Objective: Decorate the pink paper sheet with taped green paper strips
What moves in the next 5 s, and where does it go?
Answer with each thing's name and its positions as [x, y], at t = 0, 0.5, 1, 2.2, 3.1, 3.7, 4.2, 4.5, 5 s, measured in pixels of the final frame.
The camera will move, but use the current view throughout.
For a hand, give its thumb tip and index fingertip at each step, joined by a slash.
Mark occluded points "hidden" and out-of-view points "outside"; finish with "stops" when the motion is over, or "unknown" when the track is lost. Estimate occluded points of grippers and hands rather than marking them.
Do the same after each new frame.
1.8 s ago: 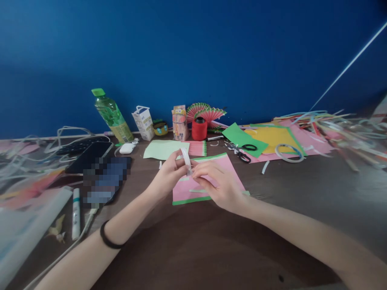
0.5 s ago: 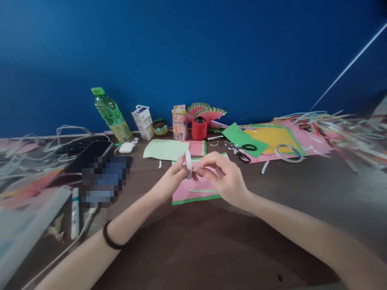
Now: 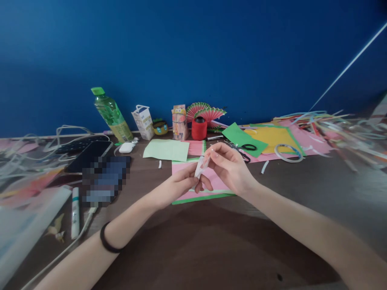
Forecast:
white double-sided tape roll: [198, 168] [198, 172] [156, 162] [151, 168] stops
short piece of white tape: hidden [210, 158] [204, 168] [196, 182] [195, 183] [197, 159] [195, 162] [194, 162] [191, 172]
left hand: [202, 179]/[213, 168] [201, 181]/[212, 176] [161, 170]/[164, 171] [188, 183]/[187, 184] [187, 182]/[186, 181] [185, 167]/[184, 169] [191, 164]/[192, 174] [186, 167]/[184, 174] [186, 175]/[184, 179]
right hand: [211, 153]/[213, 156] [212, 149]/[217, 156] [203, 171]/[209, 172] [202, 186]/[217, 176] [200, 184]/[215, 176] [205, 152]/[216, 161] [205, 154]/[204, 152] [202, 157]/[202, 157] [193, 172]/[192, 169]

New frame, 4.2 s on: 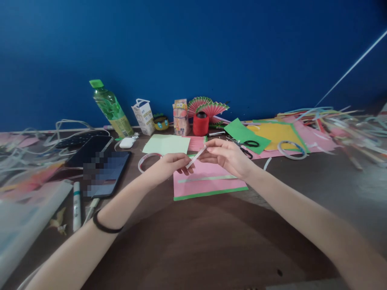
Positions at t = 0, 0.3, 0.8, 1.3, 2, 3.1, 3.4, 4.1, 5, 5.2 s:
short piece of white tape: [196, 157] [195, 157] [191, 168] [189, 171] [206, 159] [194, 176] [193, 178] [195, 176] [199, 155] [201, 162]
left hand: [192, 160]/[193, 170] [187, 162]/[185, 169] [186, 170]/[185, 174] [180, 164]/[183, 170] [183, 178]/[187, 181] [193, 177]/[195, 175] [195, 177]/[197, 176] [197, 177]/[198, 176] [193, 169]/[194, 170] [195, 173]/[194, 171]
right hand: [207, 149]/[206, 147] [203, 152]/[203, 153] [194, 167]/[192, 165] [196, 173]/[199, 177] [200, 162]/[203, 164] [197, 175]/[202, 176] [196, 177]/[201, 177] [195, 177]/[200, 176] [201, 163]/[205, 155] [204, 161]/[206, 160]

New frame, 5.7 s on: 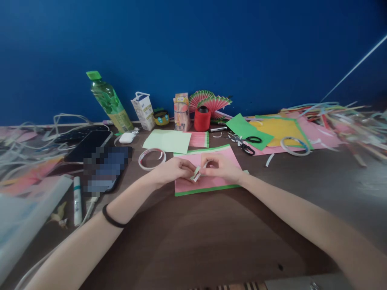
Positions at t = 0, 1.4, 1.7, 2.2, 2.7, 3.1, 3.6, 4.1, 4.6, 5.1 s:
short piece of white tape: [197, 173] [197, 175] [197, 175] [197, 175] [196, 175] [198, 173] [199, 172] [197, 173] [192, 154] [248, 233]
left hand: [196, 177]/[198, 175] [199, 178]/[202, 176] [198, 177]/[202, 176] [199, 178]/[201, 176] [198, 177]/[202, 175] [197, 181]/[201, 174] [199, 182]/[201, 174] [199, 175]/[203, 172] [192, 160]/[188, 163] [237, 230]/[243, 238]
right hand: [199, 173]/[204, 172] [197, 172]/[203, 172] [197, 172]/[202, 172] [197, 172]/[202, 172] [197, 172]/[202, 172] [198, 171]/[202, 171] [202, 167]/[203, 171] [199, 166]/[202, 169] [204, 155]/[203, 164] [204, 160]/[205, 169]

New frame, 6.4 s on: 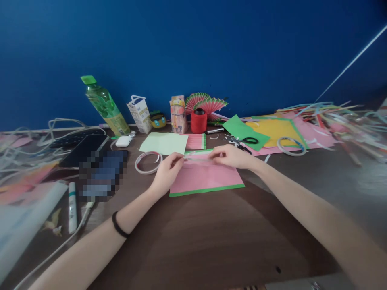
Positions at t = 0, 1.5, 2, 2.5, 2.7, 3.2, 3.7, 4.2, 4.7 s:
light green paper strip: [204, 156] [203, 168] stops
short piece of white tape: [192, 160] [199, 170] stops
left hand: [183, 159]/[185, 163] [191, 170]/[193, 173] stops
right hand: [215, 160]/[207, 161] [201, 167]/[196, 168] [202, 169]/[197, 170] stops

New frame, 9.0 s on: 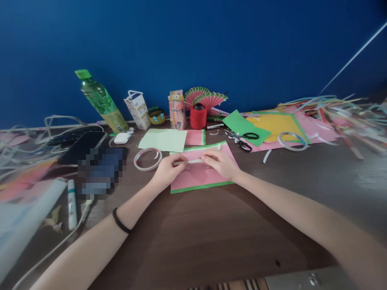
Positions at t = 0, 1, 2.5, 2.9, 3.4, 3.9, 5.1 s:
white double-sided tape roll: [148, 160] [148, 160] [154, 134] [183, 142] [190, 148] [187, 151] [184, 152]
left hand: [187, 163]/[188, 166] [191, 166]/[192, 169] [156, 138]/[156, 133] [180, 150]/[182, 144] [184, 158]/[190, 153] [185, 158]/[188, 152] [182, 160]/[184, 166]
right hand: [202, 157]/[201, 165] [199, 162]/[198, 166] [203, 157]/[200, 156] [204, 157]/[197, 153] [204, 158]/[196, 140] [203, 154]/[202, 152] [199, 157]/[200, 157]

